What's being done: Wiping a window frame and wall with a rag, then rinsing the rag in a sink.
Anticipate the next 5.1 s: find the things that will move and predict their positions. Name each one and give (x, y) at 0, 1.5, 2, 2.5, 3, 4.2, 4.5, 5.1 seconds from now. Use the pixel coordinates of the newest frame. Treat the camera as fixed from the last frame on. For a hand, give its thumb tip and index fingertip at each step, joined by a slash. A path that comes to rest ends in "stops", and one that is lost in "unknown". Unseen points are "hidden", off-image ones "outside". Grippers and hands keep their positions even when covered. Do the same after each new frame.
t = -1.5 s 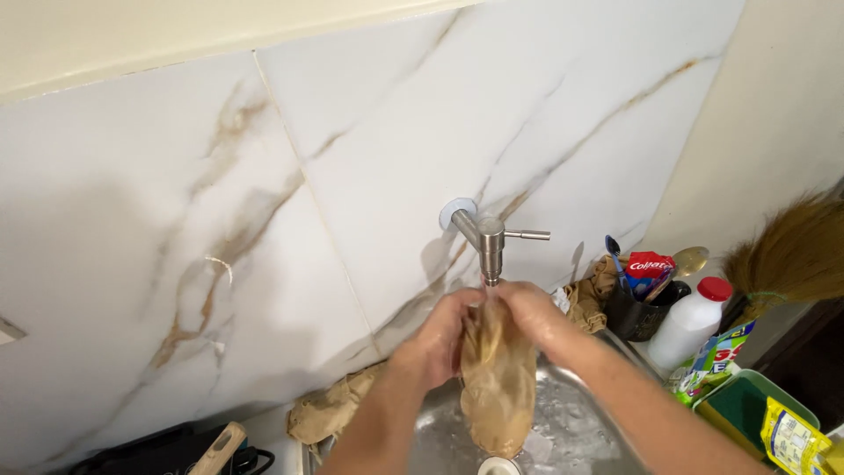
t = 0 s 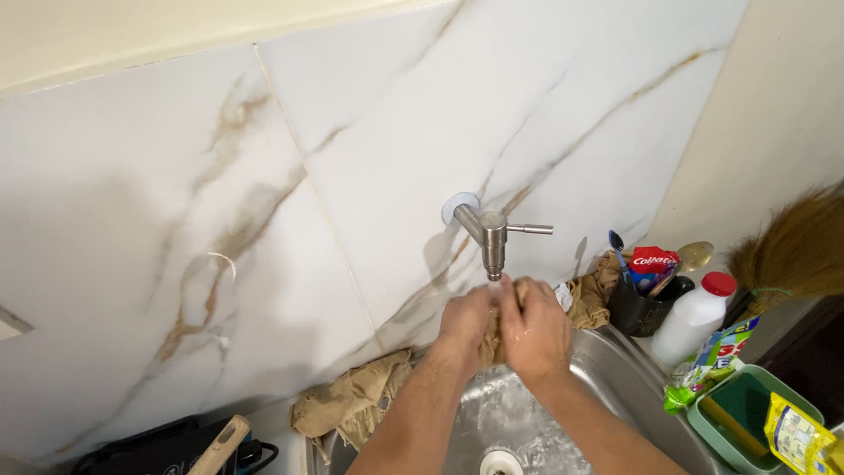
tan rag: (493, 336) (493, 331) (488, 348) (490, 329) (491, 339) (536, 389) (482, 349) (509, 324)
left hand: (489, 291)/(511, 304) (508, 329)/(501, 327) (475, 302)/(475, 304) (427, 297)/(435, 297) (443, 296)/(438, 307) (495, 279)/(512, 321) (481, 297)/(496, 302) (485, 272)/(497, 283)
right hand: (503, 280)/(509, 306) (507, 270)/(496, 297) (504, 302)/(485, 319) (509, 279)/(505, 284) (477, 275)/(480, 287) (493, 321)/(475, 316) (495, 345)/(473, 335) (525, 322)/(514, 336)

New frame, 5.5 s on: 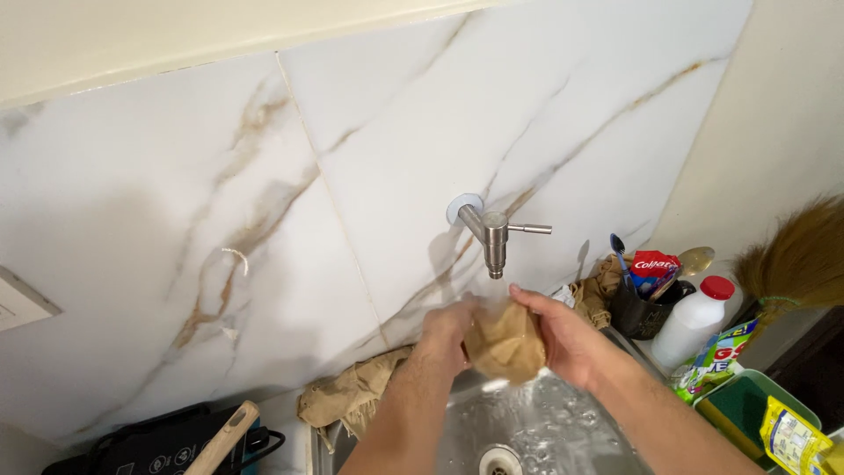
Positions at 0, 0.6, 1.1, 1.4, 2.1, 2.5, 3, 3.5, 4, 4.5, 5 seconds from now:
tan rag: (504, 342) (511, 361) (504, 337) (492, 346) (510, 348) (532, 362) (509, 360) (481, 343) (453, 349) (514, 343) (506, 334)
left hand: (472, 295)/(480, 309) (500, 280)/(517, 289) (493, 291)/(486, 304) (450, 282)/(451, 287) (465, 339)/(461, 348) (515, 278)/(512, 298) (444, 275)/(449, 297) (414, 286)/(423, 286) (429, 313)/(436, 300) (485, 305)/(493, 306) (480, 296)/(479, 293)
right hand: (516, 288)/(503, 303) (495, 286)/(493, 316) (527, 288)/(514, 304) (510, 309)/(498, 295) (518, 273)/(509, 269) (542, 306)/(534, 298) (555, 302)/(536, 295) (489, 313)/(488, 313) (453, 293)/(460, 304) (515, 291)/(508, 284) (517, 307)/(508, 295)

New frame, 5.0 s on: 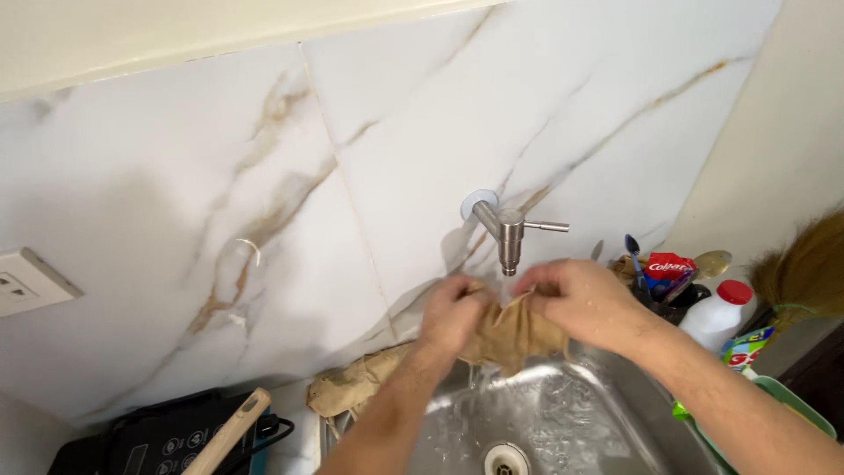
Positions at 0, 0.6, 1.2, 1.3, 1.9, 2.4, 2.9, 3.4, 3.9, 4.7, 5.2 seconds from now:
tan rag: (512, 332) (539, 336) (511, 353) (513, 357) (513, 350) (509, 369) hidden hidden hidden hidden (481, 337)
steel faucet lever: (547, 226) (539, 228) (523, 245) stops
left hand: (487, 294)/(485, 291) (505, 265)/(519, 282) (486, 324)/(487, 309) (510, 366)/(510, 342) (477, 320)/(482, 336) (521, 333)/(525, 311) (485, 283)/(504, 318) (505, 295)/(502, 322) (498, 278)/(497, 324) (494, 287)/(493, 330) (456, 293)/(459, 307)
right hand: (524, 306)/(514, 294) (535, 228)/(543, 238) (538, 339)/(534, 313) (527, 339)/(523, 321) (529, 357)/(518, 348) (513, 369)/(486, 353) (467, 394)/(486, 398) (463, 389)/(482, 404) (475, 376)/(479, 386) (470, 382)/(480, 393) (495, 331)/(482, 324)

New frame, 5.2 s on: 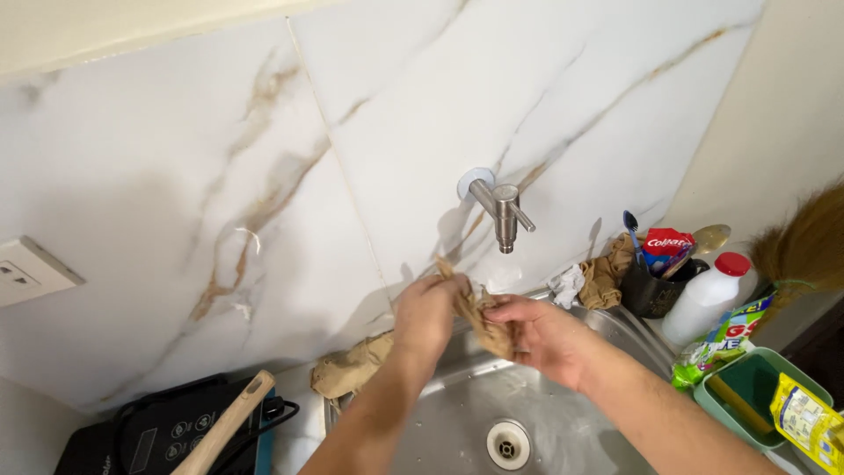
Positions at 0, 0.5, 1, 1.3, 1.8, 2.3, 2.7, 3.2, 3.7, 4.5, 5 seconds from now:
tan rag: (483, 318) (441, 317) (402, 334) (417, 328) (481, 336) (487, 343) (481, 354) (411, 326) (455, 334) (434, 308) (437, 306)
left hand: (456, 275)/(460, 289) (466, 258)/(463, 276) (441, 262)/(431, 290) (438, 248)/(428, 294) (489, 287)/(493, 291) (487, 284)/(488, 292) (453, 308)/(448, 326) (401, 274)/(407, 284) (409, 274)/(425, 281) (381, 284)/(385, 289) (413, 312)/(405, 283)
right hand: (497, 312)/(483, 306) (486, 319)/(479, 286) (467, 276)/(455, 280) (441, 303)/(430, 298) (493, 273)/(468, 285) (528, 296)/(504, 304) (524, 300)/(516, 317) (506, 300)/(509, 313) (484, 288)/(465, 323) (478, 291)/(482, 279) (472, 279)/(464, 274)

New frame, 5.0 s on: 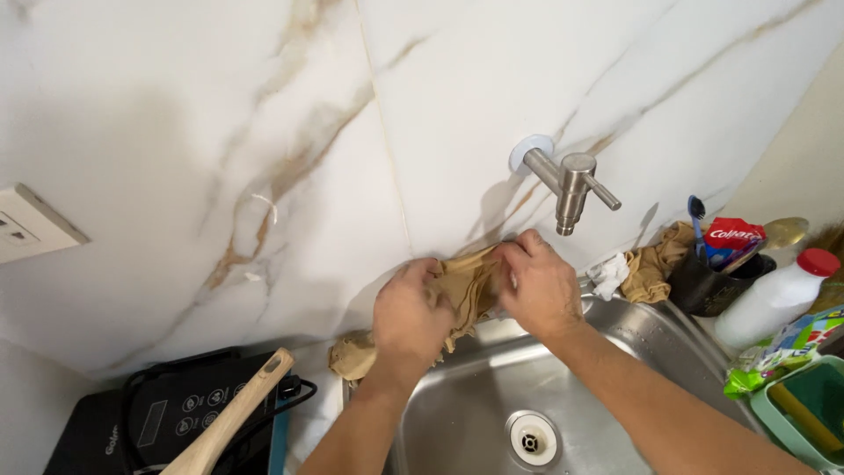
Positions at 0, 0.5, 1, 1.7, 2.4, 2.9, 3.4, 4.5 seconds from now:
tan rag: (466, 290) (460, 321) (462, 319) (477, 308) (478, 305) (470, 308) (475, 308) (441, 311)
left hand: (441, 295)/(433, 264) (429, 329)/(428, 314) (435, 327)/(428, 313) (470, 331)/(466, 308) (481, 330)/(475, 328) (465, 337)/(455, 336) (465, 329)/(457, 328) (545, 391)/(537, 378)
right hand: (505, 264)/(497, 258) (493, 319)/(500, 307) (513, 304)/(518, 305) (530, 396)/(524, 408) (486, 391)/(479, 397) (438, 451)/(427, 472) outside (588, 328)/(556, 322)

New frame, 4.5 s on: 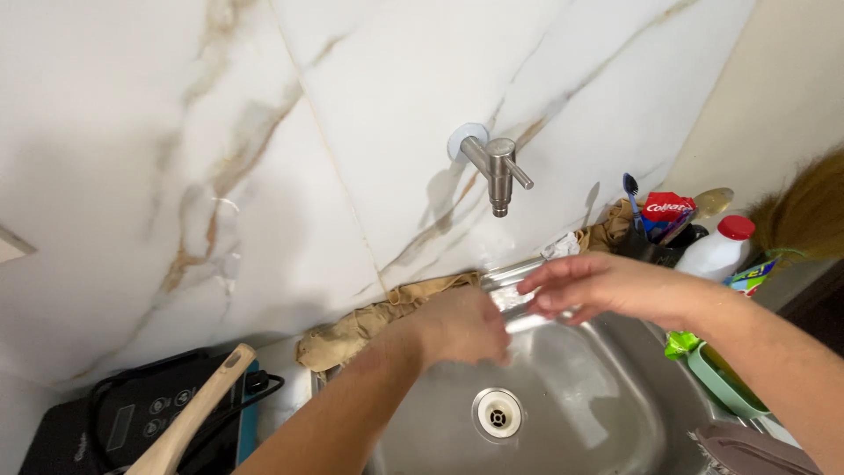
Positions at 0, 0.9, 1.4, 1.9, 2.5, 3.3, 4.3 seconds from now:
left hand: (504, 362)/(498, 351) (232, 343)/(211, 220) unknown
right hand: (537, 299)/(513, 297) (328, 317)/(352, 263) outside unknown

